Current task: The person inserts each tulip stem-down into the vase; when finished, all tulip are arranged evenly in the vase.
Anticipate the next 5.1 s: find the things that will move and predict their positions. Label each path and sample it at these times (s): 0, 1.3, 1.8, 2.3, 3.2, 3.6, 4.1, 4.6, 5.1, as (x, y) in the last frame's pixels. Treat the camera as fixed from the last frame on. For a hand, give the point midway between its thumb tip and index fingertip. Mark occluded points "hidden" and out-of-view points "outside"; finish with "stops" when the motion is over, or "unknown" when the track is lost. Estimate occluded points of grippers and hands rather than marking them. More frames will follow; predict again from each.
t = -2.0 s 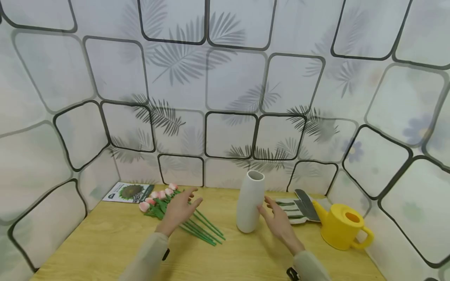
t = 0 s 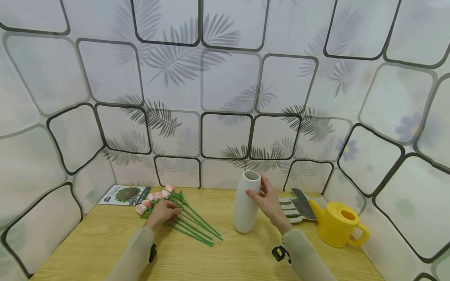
pink and white tulip: (181, 216) (175, 190) (175, 186) (175, 174) (187, 155) (196, 147) (207, 147) (227, 147) (245, 157)
left hand: (181, 210) (176, 184) (175, 179) (176, 167) (186, 148) (197, 142) (211, 142) (231, 147) (246, 161)

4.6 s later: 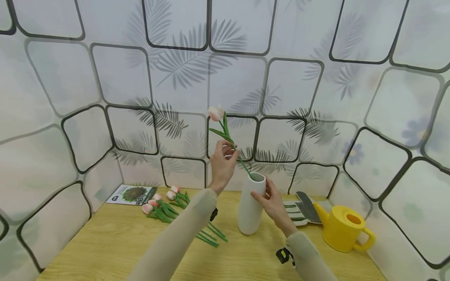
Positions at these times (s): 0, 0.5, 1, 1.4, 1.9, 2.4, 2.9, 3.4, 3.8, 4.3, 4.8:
pink and white tulip: (233, 148) (251, 158) (258, 160) (259, 161) (263, 170) stops
left hand: (237, 148) (251, 163) (257, 169) (257, 169) (257, 170) (252, 168) (235, 172) (213, 183) (198, 191) (190, 200) (187, 206)

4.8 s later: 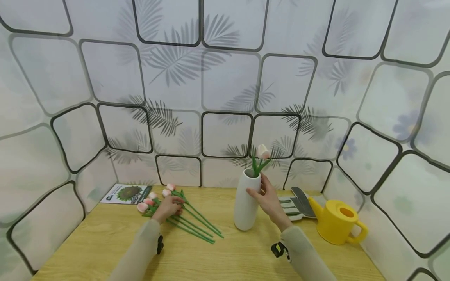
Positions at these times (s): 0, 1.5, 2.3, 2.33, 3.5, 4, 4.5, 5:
pale pink tulip: (187, 210) (186, 203) (183, 193) (182, 192) (185, 181) (185, 178) (185, 171) (189, 162)
left hand: (183, 204) (182, 199) (180, 185) (180, 184) (183, 173) (183, 169) (182, 163) (185, 155)

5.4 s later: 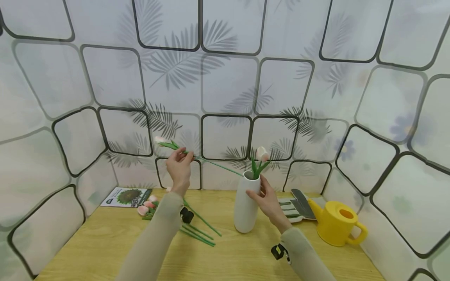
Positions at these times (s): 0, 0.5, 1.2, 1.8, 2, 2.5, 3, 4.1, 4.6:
pale pink tulip: (194, 157) (202, 148) (223, 144) (244, 156) (247, 158) (252, 161) stops
left hand: (191, 149) (201, 142) (227, 142) (245, 157) (248, 161) (251, 166) (252, 167) (249, 167) (236, 170)

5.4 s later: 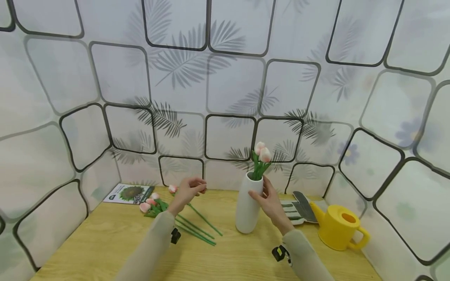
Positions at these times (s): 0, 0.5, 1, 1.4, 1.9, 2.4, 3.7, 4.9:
pink tulip: (176, 226) (176, 226) (176, 226) (176, 226) (174, 223) (170, 211) (175, 178) (183, 168)
left hand: (206, 184) (191, 196) (179, 208) (174, 216) (173, 219) (168, 207) (174, 170) (182, 160)

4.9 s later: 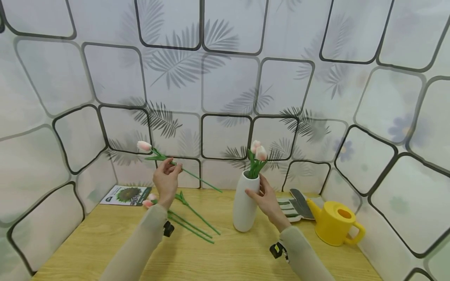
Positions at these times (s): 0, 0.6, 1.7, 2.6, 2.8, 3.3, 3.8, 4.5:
pink tulip: (179, 167) (179, 161) (205, 145) (232, 147) (236, 151) (245, 161) (248, 162) (248, 163)
left hand: (178, 160) (178, 154) (207, 139) (236, 146) (240, 151) (247, 163) (250, 167) (247, 169)

